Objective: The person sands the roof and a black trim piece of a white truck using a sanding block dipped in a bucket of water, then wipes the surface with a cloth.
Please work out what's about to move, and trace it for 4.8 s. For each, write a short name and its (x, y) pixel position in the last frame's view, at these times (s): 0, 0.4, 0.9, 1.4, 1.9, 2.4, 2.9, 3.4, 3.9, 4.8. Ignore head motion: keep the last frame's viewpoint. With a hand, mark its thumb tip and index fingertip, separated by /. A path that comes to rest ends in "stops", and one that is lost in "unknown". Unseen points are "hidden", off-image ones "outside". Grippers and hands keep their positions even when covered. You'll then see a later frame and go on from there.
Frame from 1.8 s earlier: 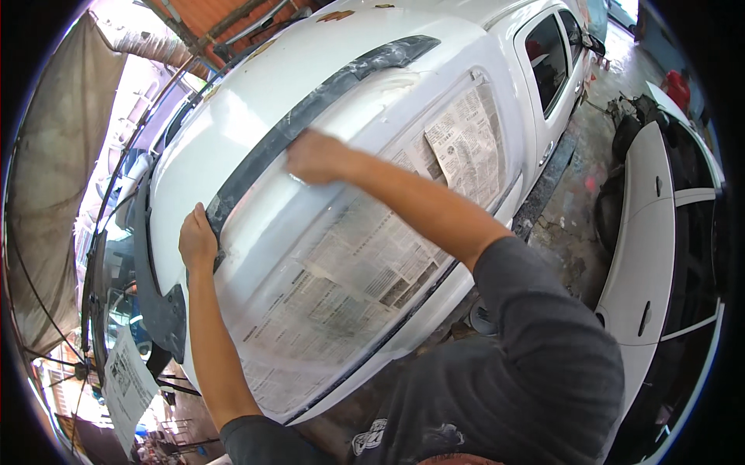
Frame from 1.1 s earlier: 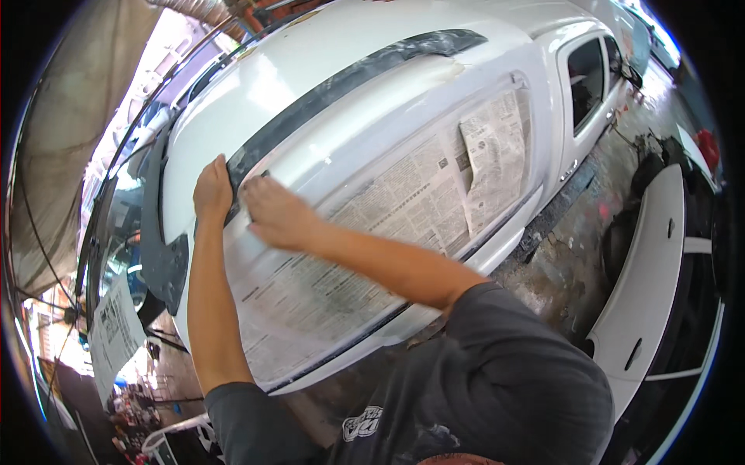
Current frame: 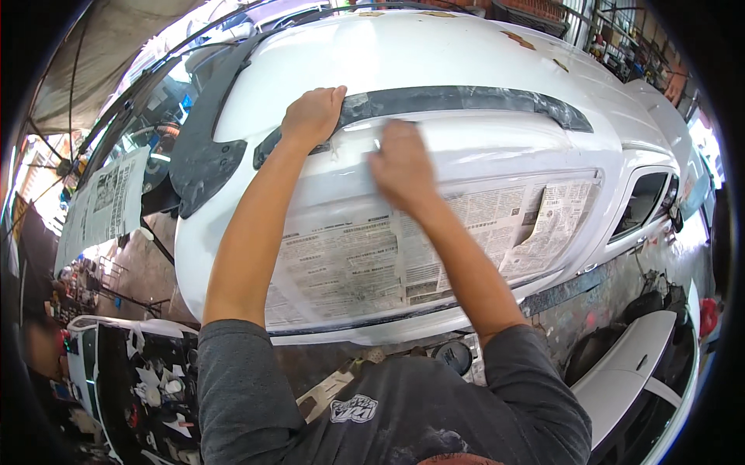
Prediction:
dark folded sandpaper: (399, 126) (356, 140) (356, 131) (325, 152) (397, 138) (462, 130) (440, 187) (442, 259) (435, 231) (348, 149)
left hand: (346, 87)/(338, 103) (345, 86)/(338, 99) (349, 87)/(343, 103) (350, 88)/(343, 102) (359, 88)/(352, 99) (357, 89)/(353, 101) (374, 168)/(369, 164) (432, 268)/(422, 256) (426, 247)/(419, 229) (355, 182)/(341, 153)
right hand: (385, 149)/(399, 124) (337, 171)/(340, 142) (342, 171)/(342, 143) (332, 194)/(322, 170) (299, 207)/(291, 187) (451, 147)/(451, 128) (454, 180)/(434, 163) (449, 270)/(441, 246) (441, 228)/(440, 208) (425, 138)/(426, 129)

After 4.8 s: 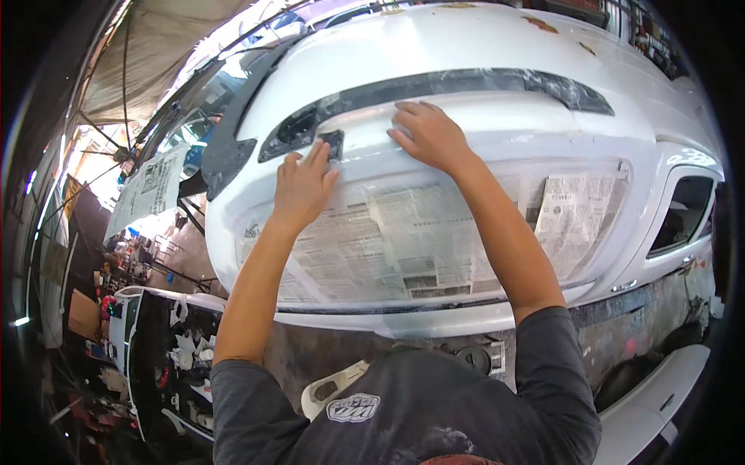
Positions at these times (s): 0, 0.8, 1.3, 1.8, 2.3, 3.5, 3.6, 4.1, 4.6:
dark folded sandpaper: (329, 145) (328, 123) (328, 136) (340, 159) (323, 83) (330, 105) (322, 109) (344, 102) (284, 126)
left hand: (334, 174)/(325, 148) (364, 128)/(326, 121) (336, 152)/(325, 135) (334, 167)/(317, 138) (286, 162)/(267, 140) (273, 71)/(275, 69) (274, 73)/(275, 70) (265, 67)/(268, 62) (267, 68)/(269, 67)
right hand: (396, 130)/(401, 121) (393, 133)/(399, 117) (389, 134)/(394, 118) (372, 143)/(376, 123) (322, 89)/(326, 84) (327, 114)/(328, 105) (319, 116)/(321, 107) (341, 110)/(343, 101) (281, 133)/(286, 125)

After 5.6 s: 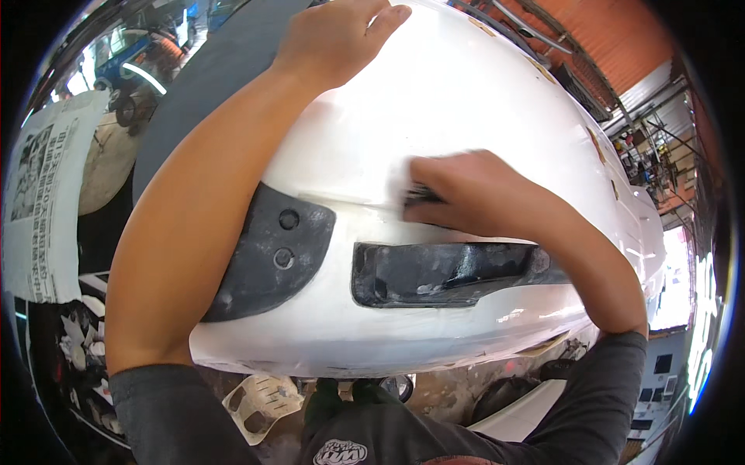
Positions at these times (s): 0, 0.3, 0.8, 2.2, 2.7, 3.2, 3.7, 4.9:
dark folded sandpaper: (419, 195) (468, 205) (544, 229) (447, 224) (480, 223) (478, 87) (453, 189) (417, 186)
left hand: (399, 14)/(381, 20) (421, 24)/(403, 22) (425, 29)/(407, 28) (440, 56)/(414, 50) (447, 81)/(441, 64) (508, 107)/(493, 93) (445, 210)/(444, 201) (445, 159)/(473, 141)
right hand: (419, 214)/(427, 194) (457, 226)/(472, 207) (536, 241)/(545, 230) (443, 243)/(442, 226) (478, 237)/(493, 218) (467, 145)/(478, 94) (582, 212)/(594, 196) (593, 218)/(596, 196)

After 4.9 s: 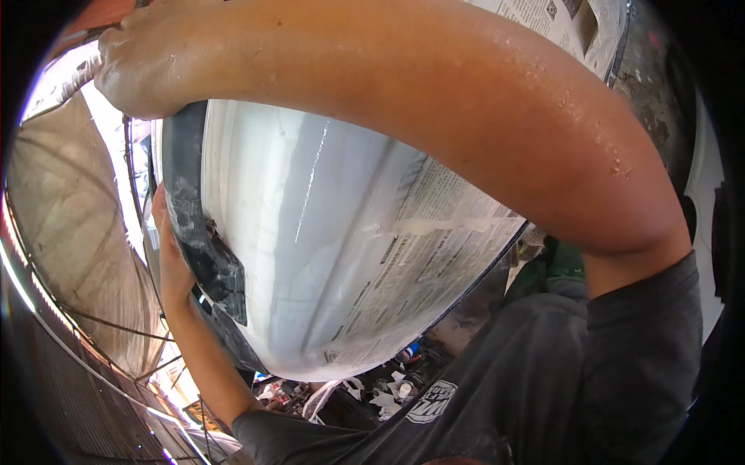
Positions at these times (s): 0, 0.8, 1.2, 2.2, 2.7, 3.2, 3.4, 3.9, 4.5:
dark folded sandpaper: (213, 231) (212, 213) (215, 194) hidden hidden (200, 144) (183, 216) (224, 397) (463, 342)
left hand: (188, 216)/(173, 186) (173, 199)/(159, 171) (163, 189)/(168, 165) (188, 189)/(167, 165) (179, 218)/(165, 195) (195, 129)/(178, 97) (191, 213)/(183, 197) (214, 396)/(195, 386) (462, 336)/(448, 326)
right hand: (139, 50)/(131, 44) (125, 57)/(118, 51) (123, 59)/(118, 52) (109, 48)/(106, 41) unknown

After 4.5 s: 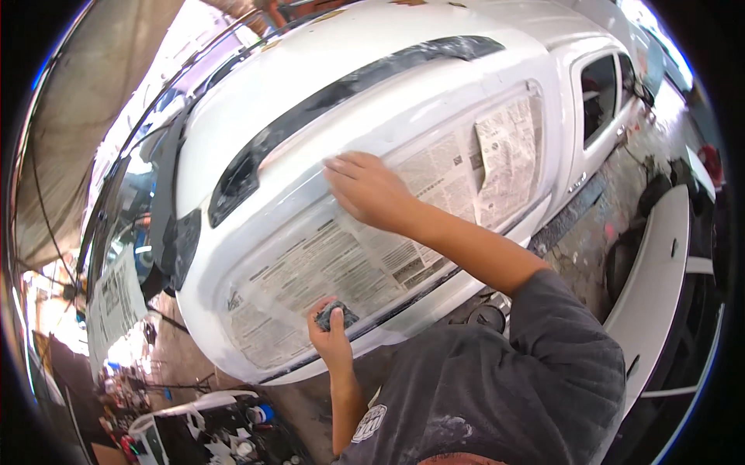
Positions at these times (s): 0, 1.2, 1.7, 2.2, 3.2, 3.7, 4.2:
dark folded sandpaper: (335, 316) (494, 328) hidden hidden (312, 109) (325, 102) (338, 94)
left hand: (336, 308)/(330, 301) (433, 353)/(428, 345) (425, 353)/(422, 340) (471, 307)/(472, 294) (278, 40)/(270, 25) (267, 24)/(256, 15) (263, 21)/(255, 16)
right hand: (337, 188)/(330, 174) (484, 337)/(485, 332) (482, 329)/(483, 330) (521, 355)/(521, 354) (322, 112)/(320, 104) (281, 136)/(286, 130) (342, 103)/(348, 92)

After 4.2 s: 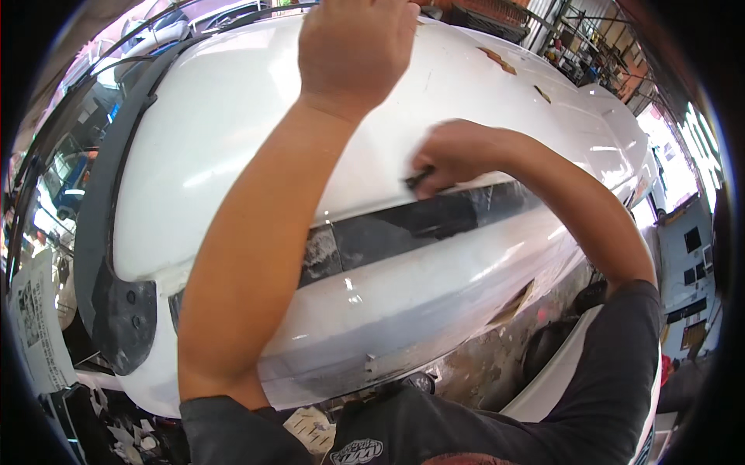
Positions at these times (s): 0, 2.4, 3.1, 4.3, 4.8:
dark folded sandpaper: (418, 179) (413, 143) (423, 126) (456, 145) (505, 204)
left hand: (415, 7)/outside (426, 142)/(420, 134) (435, 127)/(426, 121) (495, 112)/(477, 116) (488, 248)/(477, 210)
right hand: (421, 199)/(431, 181) (574, 180)/(589, 177) (571, 182)/(588, 179) unknown

